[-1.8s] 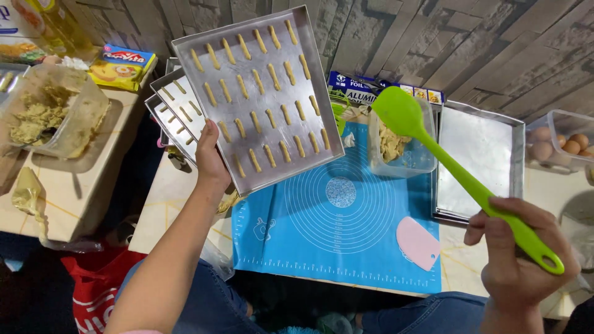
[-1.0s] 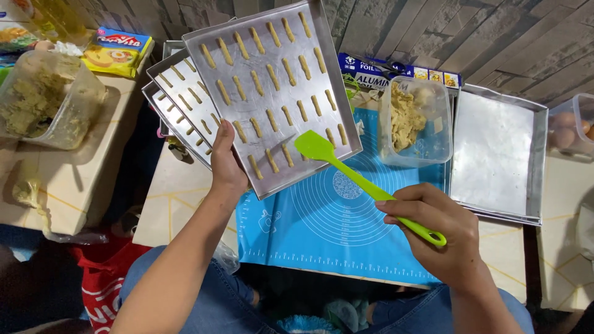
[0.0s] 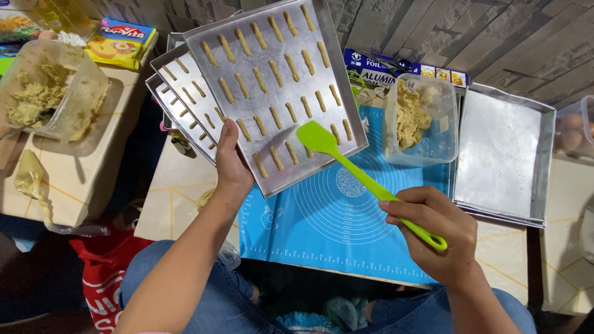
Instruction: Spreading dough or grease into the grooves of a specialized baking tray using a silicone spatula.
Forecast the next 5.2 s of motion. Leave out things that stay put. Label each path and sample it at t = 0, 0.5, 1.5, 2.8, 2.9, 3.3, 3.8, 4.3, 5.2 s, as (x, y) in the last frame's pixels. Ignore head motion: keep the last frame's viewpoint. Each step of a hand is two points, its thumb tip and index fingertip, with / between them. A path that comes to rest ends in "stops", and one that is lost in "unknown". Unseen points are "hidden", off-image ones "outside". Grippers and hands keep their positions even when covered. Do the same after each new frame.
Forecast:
green silicone spatula: (365, 180) (397, 140) (322, 182) (543, 146) (479, 132) (456, 151) (506, 139) (483, 150) (577, 165)
metal baking tray with dough sticks: (277, 91) (269, 94) (262, 94) (337, 202) (334, 202) (326, 228) (329, 209) (330, 217) (439, 124)
left hand: (229, 121)/(240, 110) (220, 121)/(228, 108) (210, 123)/(221, 109) (286, 177)/(289, 170) (280, 182)/(283, 176) (285, 207)/(280, 200) (296, 188)/(288, 182) (289, 194)/(284, 188) (350, 106)/(366, 103)
right hand: (388, 215)/(385, 206) (436, 207)/(429, 181) (351, 239)/(350, 214) (470, 193)/(472, 188) (439, 199)/(438, 193) (434, 195)/(424, 188) (473, 189)/(457, 181) (453, 183)/(438, 207) (540, 172)/(527, 164)

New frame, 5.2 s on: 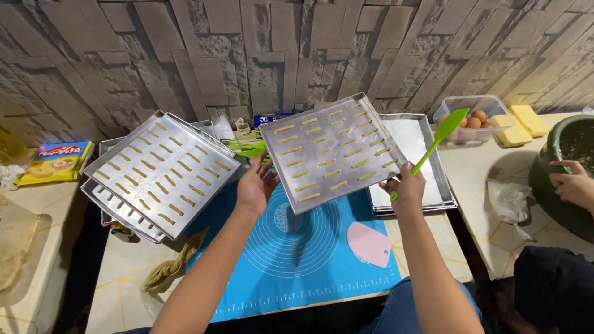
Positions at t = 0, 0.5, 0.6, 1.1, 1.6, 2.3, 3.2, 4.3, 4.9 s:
green silicone spatula: (429, 152) (413, 167) (411, 166) (428, 138) (361, 149) (342, 157) (331, 160) (227, 227) (224, 229)
metal baking tray with dough sticks: (163, 173) (163, 173) (163, 173) (167, 173) (166, 173) (172, 168) (158, 154) (214, 160) (226, 165)
left hand: (253, 158)/(267, 152) (262, 142)/(256, 136) (224, 151)/(213, 139) (140, 219)/(132, 218) (138, 215)/(128, 214) (153, 209)/(150, 214) (120, 194)/(106, 190) (166, 215)/(165, 201) (178, 217)/(175, 200)
right hand: (409, 165)/(402, 162) (395, 174)/(390, 172) (395, 173)/(389, 173) (396, 173)/(393, 162) (348, 193)/(333, 190) (333, 202)/(321, 203) (329, 212)/(315, 215) (259, 274)/(254, 248) (257, 273)/(251, 247)

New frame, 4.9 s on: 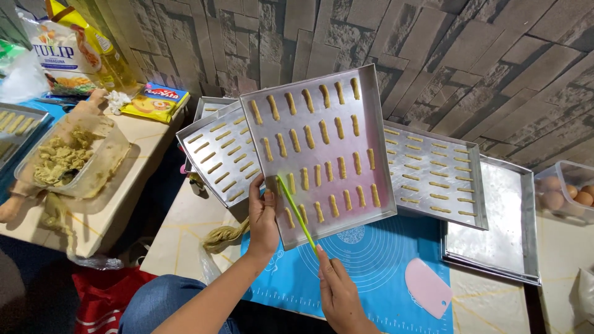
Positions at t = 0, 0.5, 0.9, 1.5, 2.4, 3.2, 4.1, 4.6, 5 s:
green silicone spatula: (299, 218) (298, 220) (300, 220) (314, 220) (370, 205) (427, 225) (460, 217) (461, 219) (474, 221)
metal baking tray with dough sticks: (317, 156) (315, 155) (314, 155) (313, 156) (319, 165) (318, 168) (329, 179) stops
left hand: (266, 192)/(265, 174) (265, 191)/(265, 173) (264, 191)/(264, 173) (264, 191)/(263, 173) (263, 193)/(270, 176) (263, 195)/(269, 179) (270, 206)/(274, 187) stops
right hand: (319, 274)/(321, 246) (318, 276)/(320, 248) (319, 276)/(321, 248) (325, 270)/(330, 243) (370, 259)/(385, 229) (457, 265)/(451, 253) (476, 254)/(477, 241) (478, 256)/(479, 243) (505, 273)/(499, 258)

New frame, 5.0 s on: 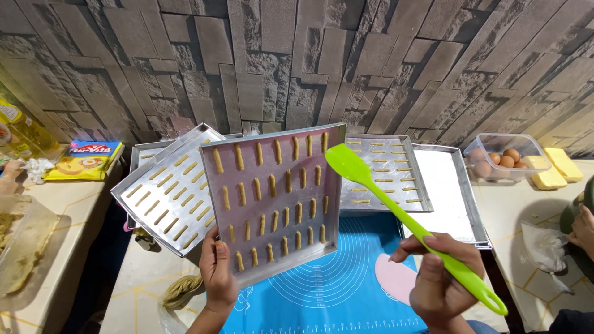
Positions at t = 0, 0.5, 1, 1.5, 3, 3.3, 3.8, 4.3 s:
green silicone spatula: (401, 213) (367, 232) (356, 234) (357, 230) (382, 210) (364, 205) (382, 197) (314, 216)
metal baking tray with dough sticks: (277, 201) (276, 202) (279, 203) (279, 203) (262, 197) (243, 186) (227, 179) (223, 178)
left hand: (219, 243)/(224, 223) (222, 244)/(224, 223) (226, 247)/(229, 226) (225, 246)/(229, 225) (212, 234)/(217, 219) (193, 230)/(197, 215) (180, 215)/(186, 208) (181, 222)/(186, 211)
right hand: (434, 255)/(429, 242) (397, 271)/(390, 255) (383, 273)/(378, 255) (386, 268)/(379, 253) (452, 289)/(420, 250) (465, 246)/(408, 248) (440, 260)/(410, 268) (344, 272)/(340, 241)

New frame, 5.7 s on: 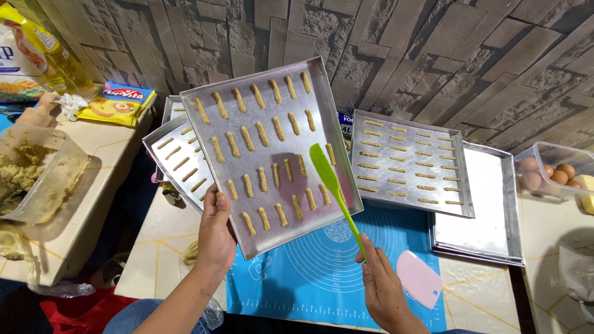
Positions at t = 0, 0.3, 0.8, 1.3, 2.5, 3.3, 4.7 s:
green silicone spatula: (343, 204) (335, 203) (328, 208) (329, 207) (311, 219) (315, 218) (297, 231)
metal baking tray with dough sticks: (272, 156) (278, 160) (276, 162) (280, 164) (281, 167) (275, 161) (244, 142)
left hand: (221, 196)/(224, 181) (225, 199)/(227, 184) (226, 199)/(225, 184) (228, 199)/(230, 186) (233, 202)/(231, 188) (227, 197)/(230, 184) (208, 189)/(211, 174)
right hand: (364, 266)/(365, 234) (361, 267)/(360, 236) (354, 272)/(353, 240) (352, 271)/(352, 240) (337, 282)/(337, 251) (341, 283)/(341, 251) (333, 291)/(329, 260)

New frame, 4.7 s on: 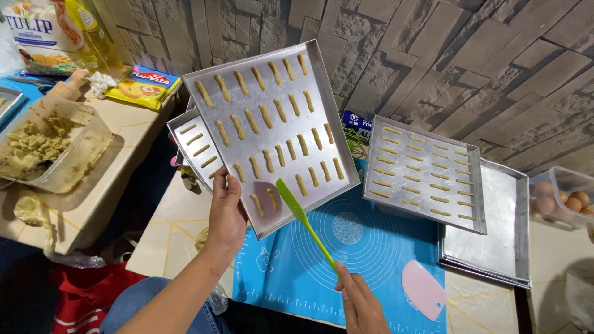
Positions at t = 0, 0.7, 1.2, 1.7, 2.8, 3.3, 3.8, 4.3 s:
green silicone spatula: (310, 229) (333, 242) (326, 248) (321, 245) (332, 245) (341, 242) (340, 241) (357, 227)
metal baking tray with dough sticks: (271, 136) (264, 131) stops
right hand: (341, 292)/(339, 261) (368, 288)/(364, 265) (362, 294)/(358, 268) (358, 293)/(354, 267) (366, 291)/(362, 265) (376, 290)/(373, 264) (375, 288)/(372, 263) (396, 279)/(397, 257)

